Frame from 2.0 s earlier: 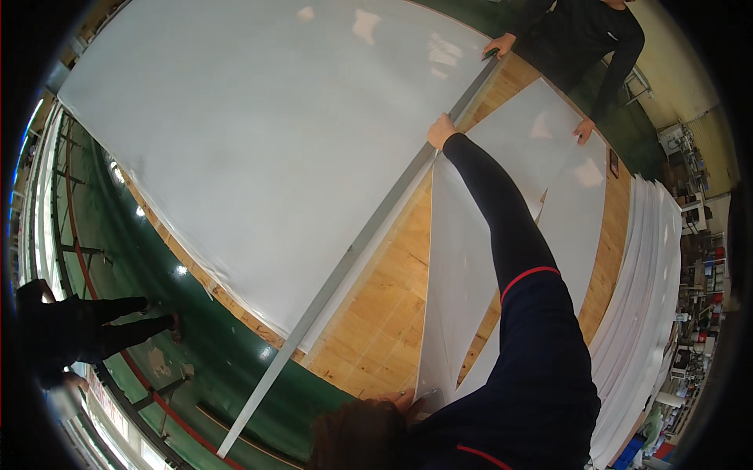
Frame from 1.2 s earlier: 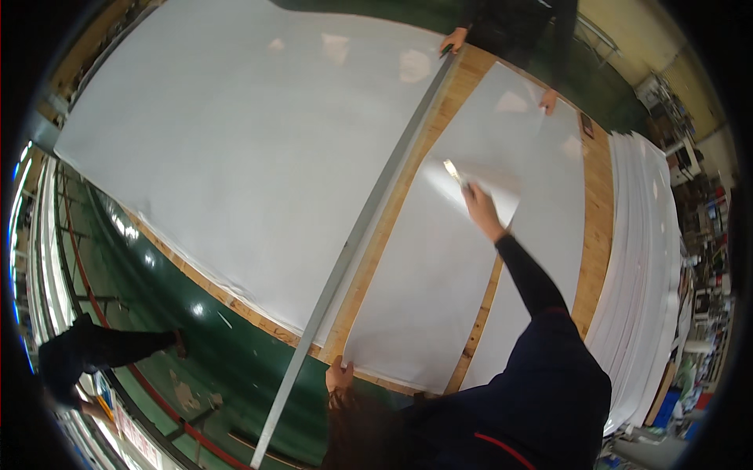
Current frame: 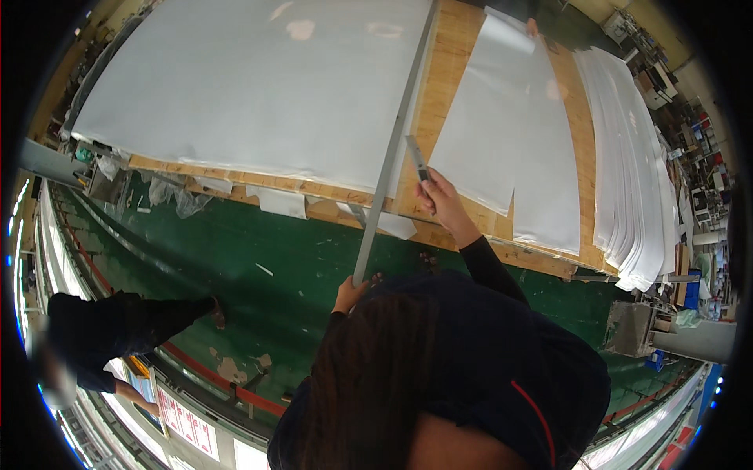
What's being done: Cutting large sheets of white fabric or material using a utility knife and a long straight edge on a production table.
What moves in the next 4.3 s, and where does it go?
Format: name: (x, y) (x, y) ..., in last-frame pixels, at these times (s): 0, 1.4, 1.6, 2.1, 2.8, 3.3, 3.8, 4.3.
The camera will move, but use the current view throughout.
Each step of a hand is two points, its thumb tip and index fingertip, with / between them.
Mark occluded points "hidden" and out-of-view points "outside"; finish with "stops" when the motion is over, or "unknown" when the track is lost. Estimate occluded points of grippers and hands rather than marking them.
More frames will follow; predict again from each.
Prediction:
long metal straight edge: (399, 127) (303, 137) (309, 127) (308, 113) (304, 118) (303, 118) (303, 121) (321, 72)
utility knife: (419, 161) (388, 211) (387, 210) (390, 193) stops
left hand: (368, 282)/(358, 280) (268, 254)/(257, 251) (278, 261)/(268, 260) (295, 224)/(282, 205) (292, 208)/(284, 185) (292, 208)/(284, 186) (293, 212)/(285, 187) (296, 206)/(285, 191)
right hand: (426, 186)/(416, 173) (396, 216)/(396, 210) (396, 216)/(397, 210) (396, 197)/(395, 186) stops

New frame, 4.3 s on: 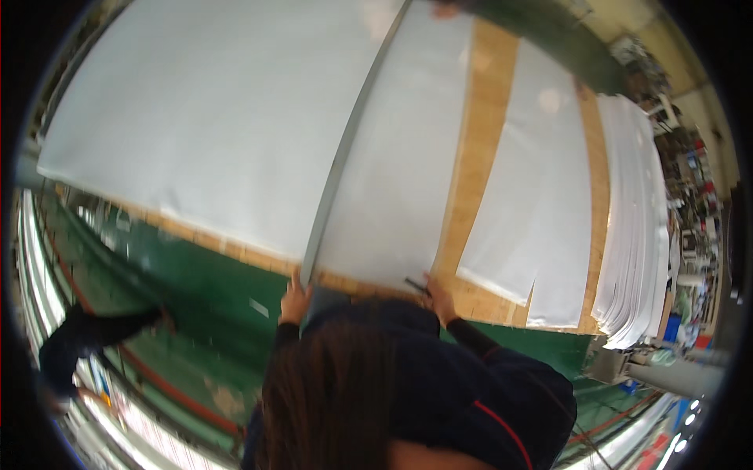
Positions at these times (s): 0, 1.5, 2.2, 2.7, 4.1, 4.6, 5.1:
long metal straight edge: (352, 127) (339, 159) (349, 143) (341, 163) (364, 121) (365, 123) (357, 132)
utility knife: (419, 287) (415, 257) (402, 248) (405, 252) (386, 68) (385, 69) (366, 120)
left hand: (312, 286)/(298, 266) (304, 273)/(296, 271) (306, 276)/(302, 283) (303, 286)/(297, 287) (291, 271)/(292, 274) (292, 259)/(292, 261) (296, 294)/(296, 294)
right hand: (428, 290)/(429, 276) (415, 268)/(415, 258) (404, 250)/(399, 251) (407, 254)/(398, 254) (388, 70)/(389, 64) (382, 76)/(388, 70) (365, 129)/(370, 118)

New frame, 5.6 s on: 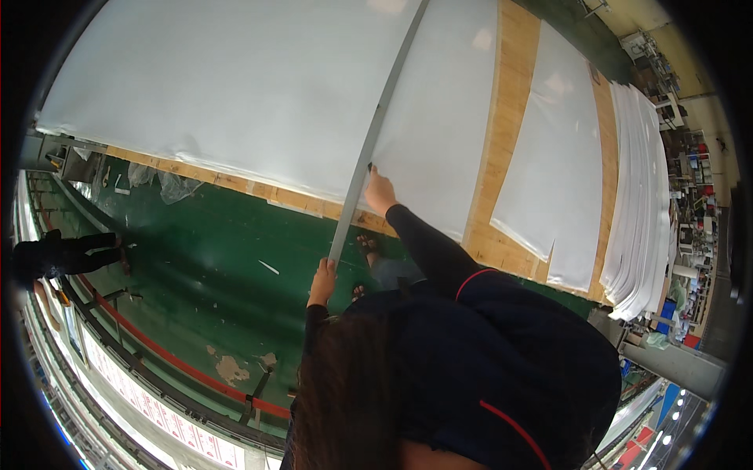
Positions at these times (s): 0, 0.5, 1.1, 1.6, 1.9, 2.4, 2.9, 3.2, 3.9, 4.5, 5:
long metal straight edge: (379, 115) (376, 136) (393, 90) (377, 113) (373, 121) (374, 118) (372, 117) (374, 114) (368, 130) (365, 134) (374, 122)
utility knife: (371, 169) (365, 208) (497, 270) (480, 227) stops
left hand: (330, 259)/(330, 258) (334, 246)/(331, 246) (325, 246)/(318, 246) (322, 249)/(317, 257) stops
right hand: (372, 181)/(377, 163) (363, 224)/(366, 207) (496, 267)/(492, 267) (482, 225)/(475, 227) stops

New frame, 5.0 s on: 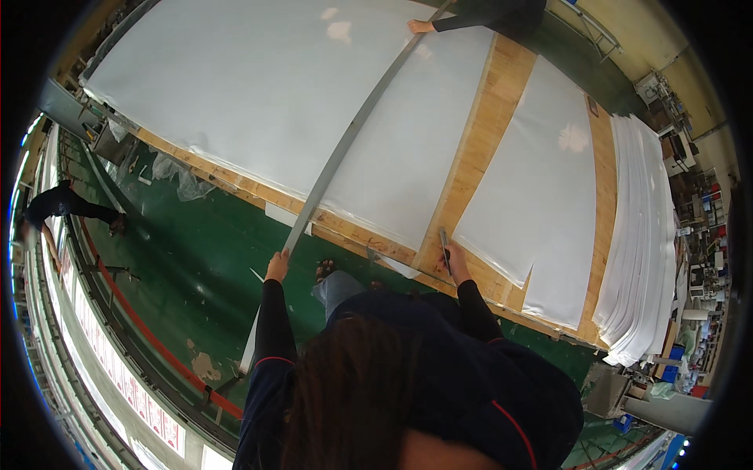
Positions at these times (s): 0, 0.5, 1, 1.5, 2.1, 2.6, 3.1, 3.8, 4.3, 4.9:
utility knife: (445, 248) (443, 236) (416, 225) (428, 237) (429, 226) stops
cut white sheet strip: (407, 143) (407, 143) (412, 141) (426, 138) (420, 141) (419, 140) (420, 140) (421, 139) (428, 137) (435, 139)
right hand: (448, 244)/(440, 246) (443, 236)/(438, 239) (412, 237)/(421, 227) (434, 244)/(438, 232) (435, 233)/(437, 227) (437, 234)/(443, 228) (435, 235)/(443, 228) (434, 235)/(443, 229) stops

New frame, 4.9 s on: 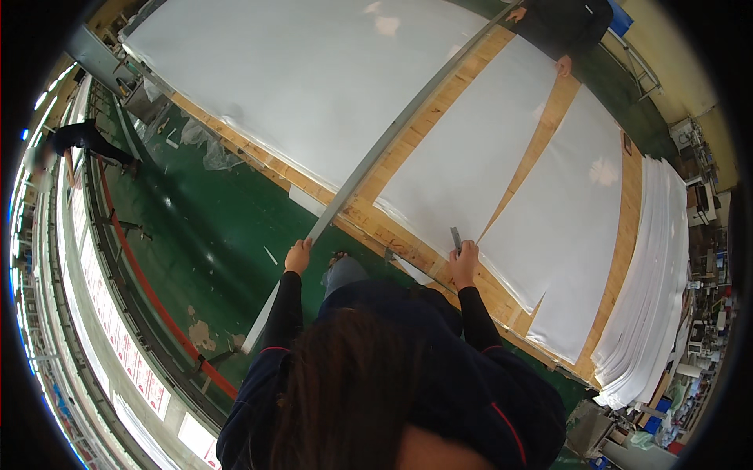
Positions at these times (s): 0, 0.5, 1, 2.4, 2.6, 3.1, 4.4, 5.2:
long metal straight edge: (385, 140) (374, 135) (325, 111) (331, 69) (319, 68) (326, 74) (331, 66) (327, 80)
utility knife: (456, 241) (371, 220) (325, 198) (363, 164) (414, 172) (489, 220) (368, 171) (335, 167)
large white sheet: (294, 76) (294, 76) (274, 51) (273, 35) (280, 37) (291, 50) (283, 46) (295, 52)
left hand: (309, 237)/(305, 245) (297, 230)/(293, 239) (245, 186)/(243, 198) (234, 194)/(229, 206) (220, 196)/(215, 209) (236, 198)/(230, 213) (232, 188)/(226, 197) (234, 193)/(225, 204)
right hand: (454, 248)/(461, 246) (378, 227)/(381, 219) (331, 205)/(335, 193) (352, 156)/(366, 159) (393, 165)/(404, 169) (466, 205)/(477, 219) (358, 177)/(365, 175) (340, 173)/(347, 170)

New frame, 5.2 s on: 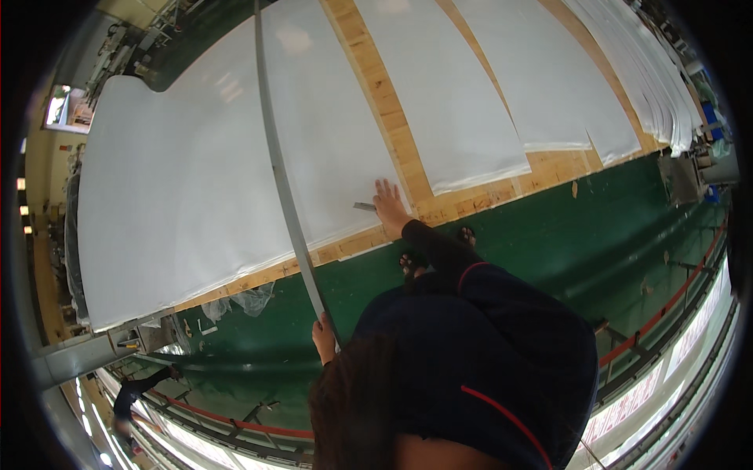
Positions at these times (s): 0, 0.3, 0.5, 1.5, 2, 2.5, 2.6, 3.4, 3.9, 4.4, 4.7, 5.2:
long metal straight edge: (277, 159) (275, 157) (276, 163) (282, 173) (289, 212) (293, 211) (293, 210) (294, 208) (287, 185) (291, 177) (297, 183) (301, 168)
utility knife: (367, 207) (361, 208) (365, 216) (382, 211) (390, 217) (389, 217) (388, 217) (389, 217) (387, 212) (344, 156) (322, 148) (279, 90)
large white sheet: (224, 170) (224, 165) (225, 171) (219, 180) (227, 211) (227, 192) stops
left hand: (323, 313)/(326, 327) (322, 314)/(325, 328) (323, 314)/(325, 328) (332, 312)/(332, 322) (323, 312)/(326, 322) (327, 309)/(329, 317) (328, 310)/(330, 317) (328, 308)/(331, 315) (333, 312)/(332, 318) (333, 315)/(331, 318) (336, 321)/(332, 321) (338, 326)/(336, 326)
right hand: (377, 207)/(378, 199) (373, 208)/(373, 201) (376, 213)/(376, 206) (395, 215)/(391, 206) (399, 213)/(396, 207) (400, 214)/(395, 207) (400, 214)/(395, 208) (399, 213)/(395, 207) (394, 216)/(393, 208) (336, 155)/(332, 164) (320, 144)/(317, 147) (280, 92)/(280, 83)

